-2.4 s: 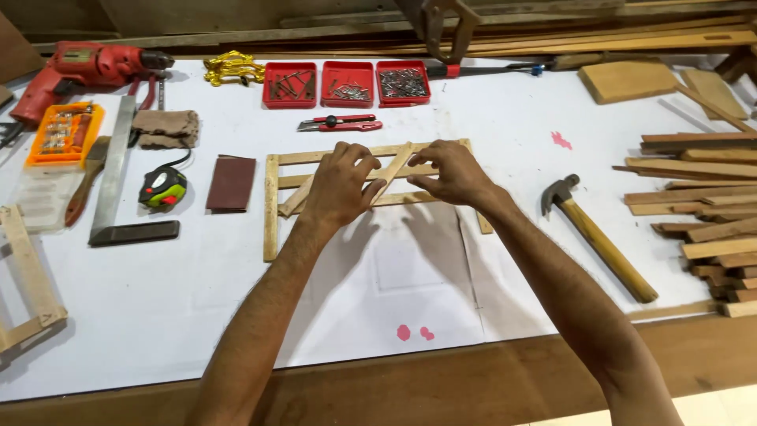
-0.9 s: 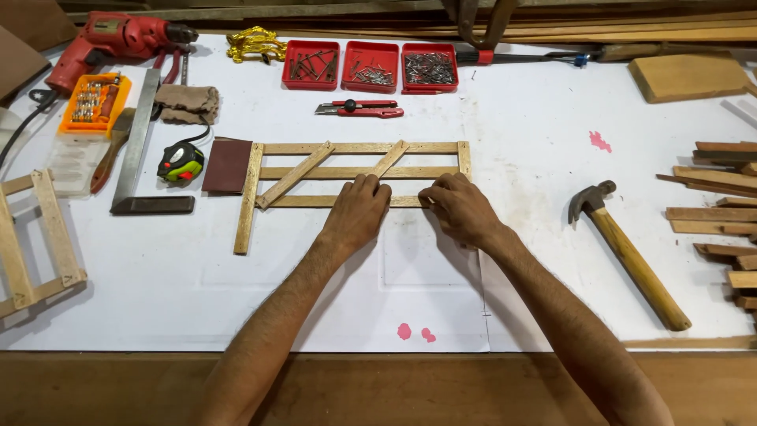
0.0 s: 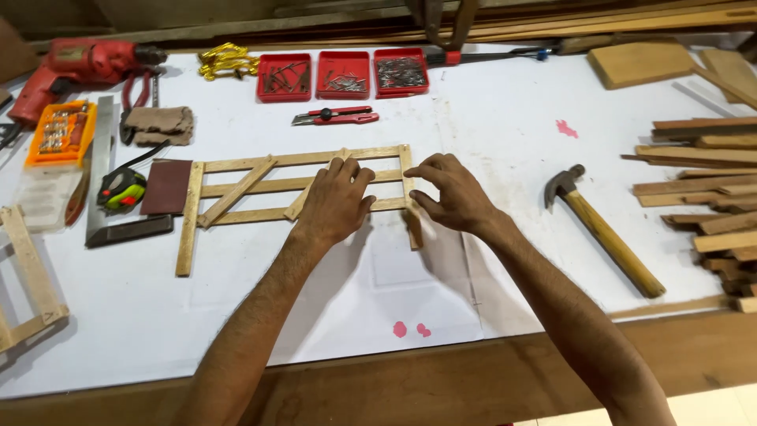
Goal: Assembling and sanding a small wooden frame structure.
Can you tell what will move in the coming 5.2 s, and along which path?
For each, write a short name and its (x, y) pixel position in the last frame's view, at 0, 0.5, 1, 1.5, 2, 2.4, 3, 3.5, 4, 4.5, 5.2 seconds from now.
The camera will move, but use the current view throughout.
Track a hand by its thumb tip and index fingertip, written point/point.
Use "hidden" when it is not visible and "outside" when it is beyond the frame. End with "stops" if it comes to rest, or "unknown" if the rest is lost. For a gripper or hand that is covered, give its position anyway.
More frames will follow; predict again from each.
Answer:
long wooden slat: hidden outside outside outside outside outside outside (597, 34) (426, 67) (410, 106) (459, 179)
left hand: (371, 201)/(367, 180) (592, 172)/(598, 149) (715, 208)/(715, 193) (737, 269)/(727, 242) (752, 259)/(733, 241) outside outside/(735, 198) (599, 86)/(595, 67) (429, 86)/(433, 73) (427, 111)/(409, 90) (462, 175)/(449, 152)
right hand: (414, 198)/(408, 176) (626, 187)/(632, 161) (754, 232)/outside outside outside outside outside (616, 117)/(596, 102) (455, 136)/(436, 131) (430, 143)/(420, 150) (463, 194)/(472, 168)

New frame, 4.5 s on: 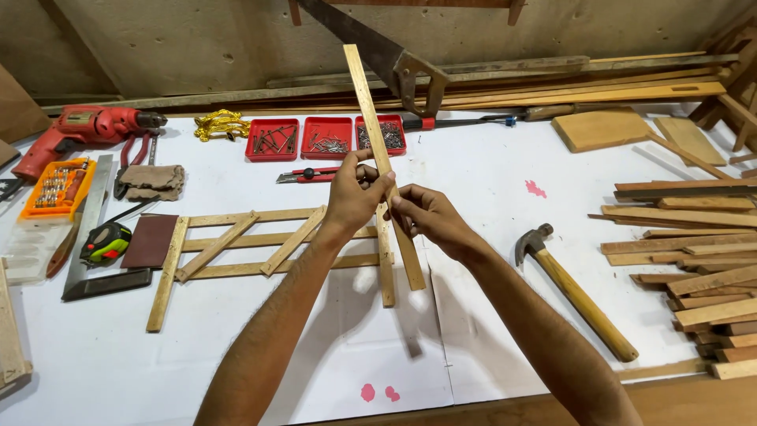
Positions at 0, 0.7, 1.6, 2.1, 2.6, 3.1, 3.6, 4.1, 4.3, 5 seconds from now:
long wooden slat: (383, 166) (435, 229) (428, 226) stops
folded maroon sandpaper: (150, 240) (150, 240) (150, 240) (150, 240) (150, 240) (150, 240) (150, 240) (142, 224) (143, 219) (222, 189)
left hand: (393, 172)/(378, 154) (434, 226)/(422, 205) (418, 229)/(422, 200) (418, 225)/(424, 198) (385, 221)/(391, 200) (201, 244)/(199, 220) (128, 247)/(100, 238) (130, 248)/(84, 229) (119, 234)/(89, 223) (183, 185)/(180, 174)
right hand: (395, 200)/(389, 205) (434, 243)/(443, 220) (428, 237)/(434, 212) (426, 227)/(433, 211) (415, 221)/(420, 197) (231, 236)/(230, 211) (152, 230)/(155, 205) (149, 239)/(151, 202) (146, 236)/(145, 194) (217, 184)/(212, 170)

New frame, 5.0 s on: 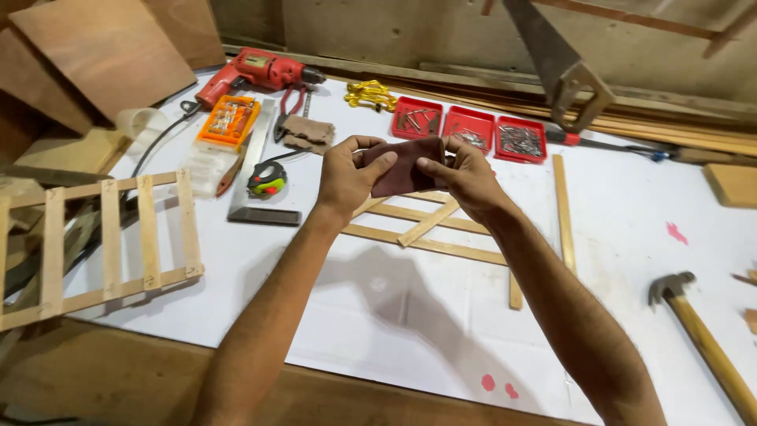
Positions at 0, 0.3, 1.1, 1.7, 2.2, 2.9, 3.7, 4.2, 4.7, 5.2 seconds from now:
folded maroon sandpaper: (405, 166) (494, 188) (577, 260) (558, 268) (562, 234) (675, 196) (598, 255) (555, 269) (554, 229) (557, 274)
left hand: (393, 155)/(387, 144) (484, 161)/(487, 166) (596, 270)/(579, 257) (572, 285)/(564, 257) (565, 247)/(565, 223) (688, 207)/(674, 211) (625, 255)/(596, 223) (548, 284)/(557, 263) (549, 237)/(555, 223) (546, 286)/(557, 267)
right hand: (422, 162)/(416, 148) (519, 195)/(512, 164) (604, 273)/(592, 254) (582, 285)/(577, 261) (579, 249)/(575, 226) (732, 214)/(698, 199) (645, 272)/(627, 247) (578, 295)/(575, 268) (572, 249)/(571, 226) (579, 299)/(575, 271)

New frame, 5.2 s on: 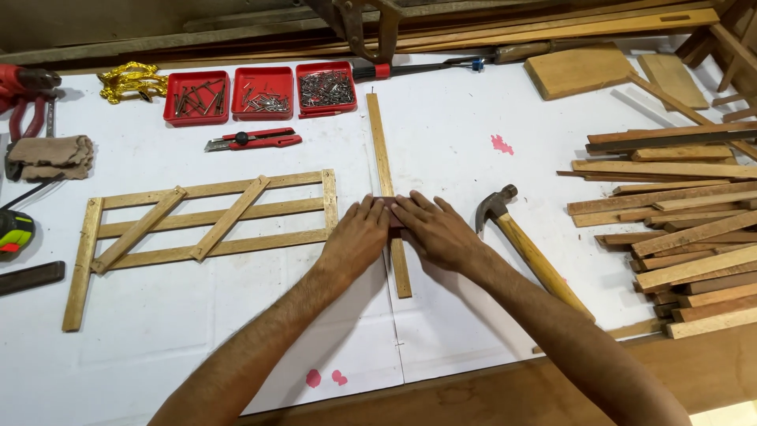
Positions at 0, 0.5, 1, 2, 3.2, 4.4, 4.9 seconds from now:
folded maroon sandpaper: (389, 211) (384, 167) (381, 173) (377, 146) (377, 146) (374, 141) (480, 154)
left hand: (374, 230)/(381, 206) (373, 186)/(377, 163) (372, 187)/(373, 166) (368, 164)/(371, 143) (367, 163)/(371, 140) (367, 161)/(367, 140) (456, 139)/(470, 123)
right hand: (399, 235)/(394, 206) (393, 188)/(388, 161) (395, 193)/(383, 166) (391, 165)/(382, 140) (390, 163)/(381, 140) (391, 161)/(379, 138) (494, 155)/(487, 140)

